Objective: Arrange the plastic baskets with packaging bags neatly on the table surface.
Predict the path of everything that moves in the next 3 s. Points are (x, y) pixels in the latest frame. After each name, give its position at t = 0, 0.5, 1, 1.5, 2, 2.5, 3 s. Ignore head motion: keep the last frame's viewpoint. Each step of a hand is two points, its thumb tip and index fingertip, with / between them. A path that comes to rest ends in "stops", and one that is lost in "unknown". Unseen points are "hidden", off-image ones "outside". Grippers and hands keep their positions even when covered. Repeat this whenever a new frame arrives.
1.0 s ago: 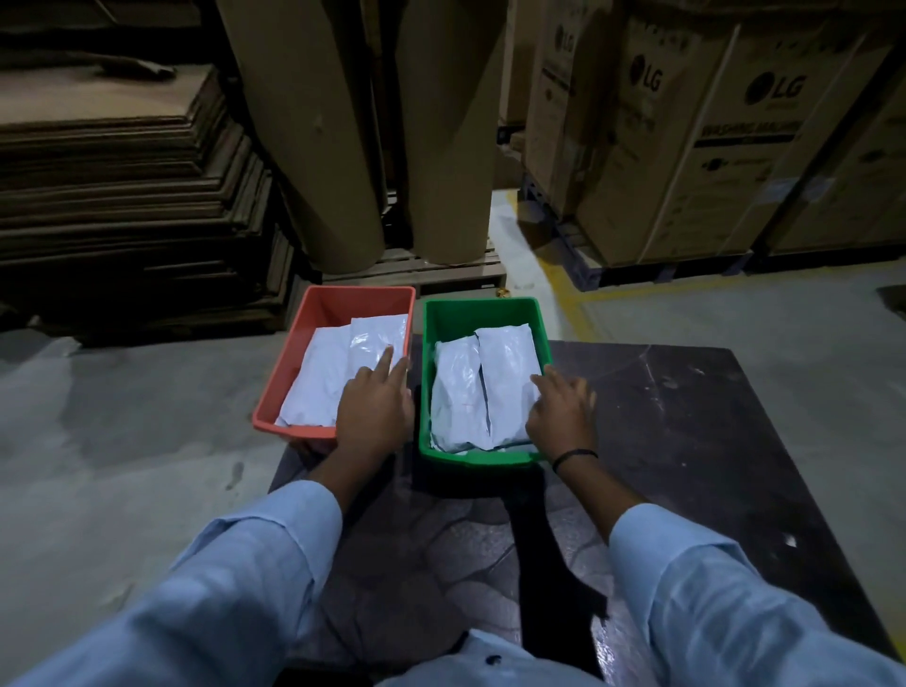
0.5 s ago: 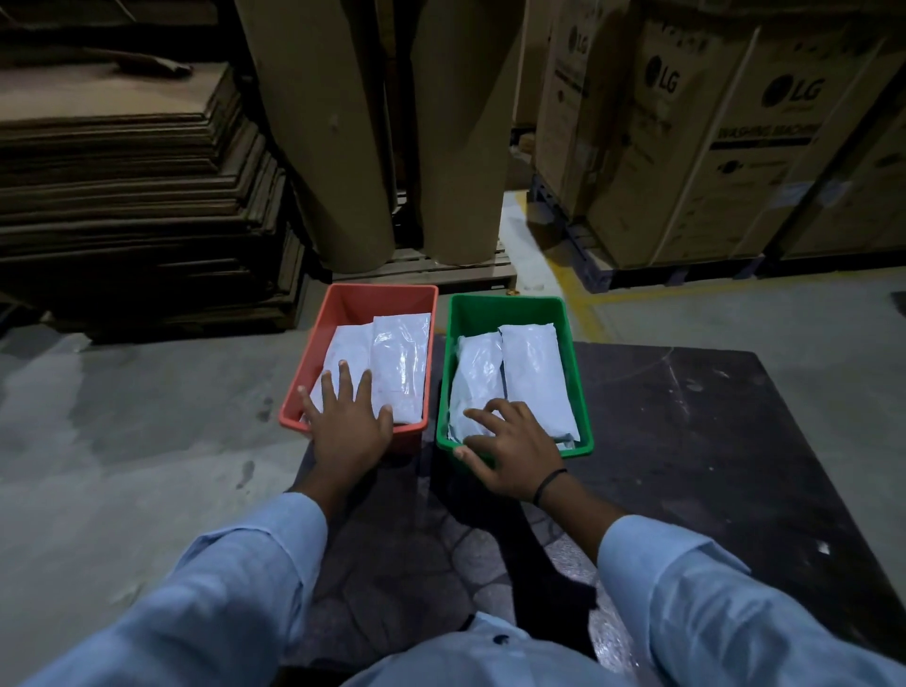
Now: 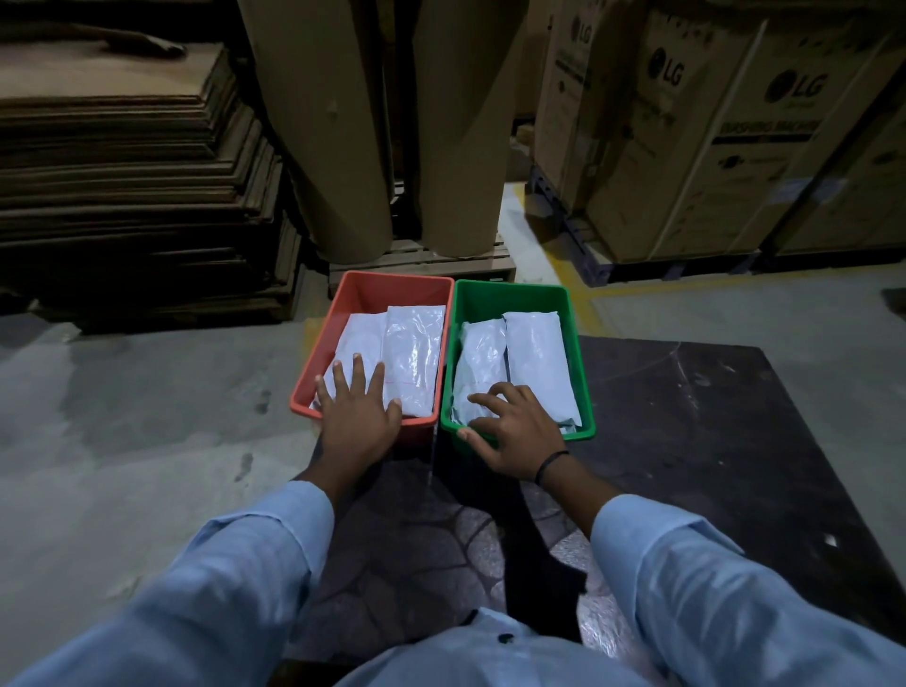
left hand: (393, 400)/(374, 364) (390, 396)/(371, 363) (388, 391)/(368, 358) (389, 391)/(370, 359) (414, 411)/(391, 382) (390, 414)/(376, 387) (388, 415)/(375, 385)
right hand: (464, 427)/(478, 429) (459, 420)/(472, 421) (455, 414)/(468, 417) (456, 416)/(469, 417) (489, 425)/(495, 401) (507, 436)/(510, 410) (505, 432)/(506, 409)

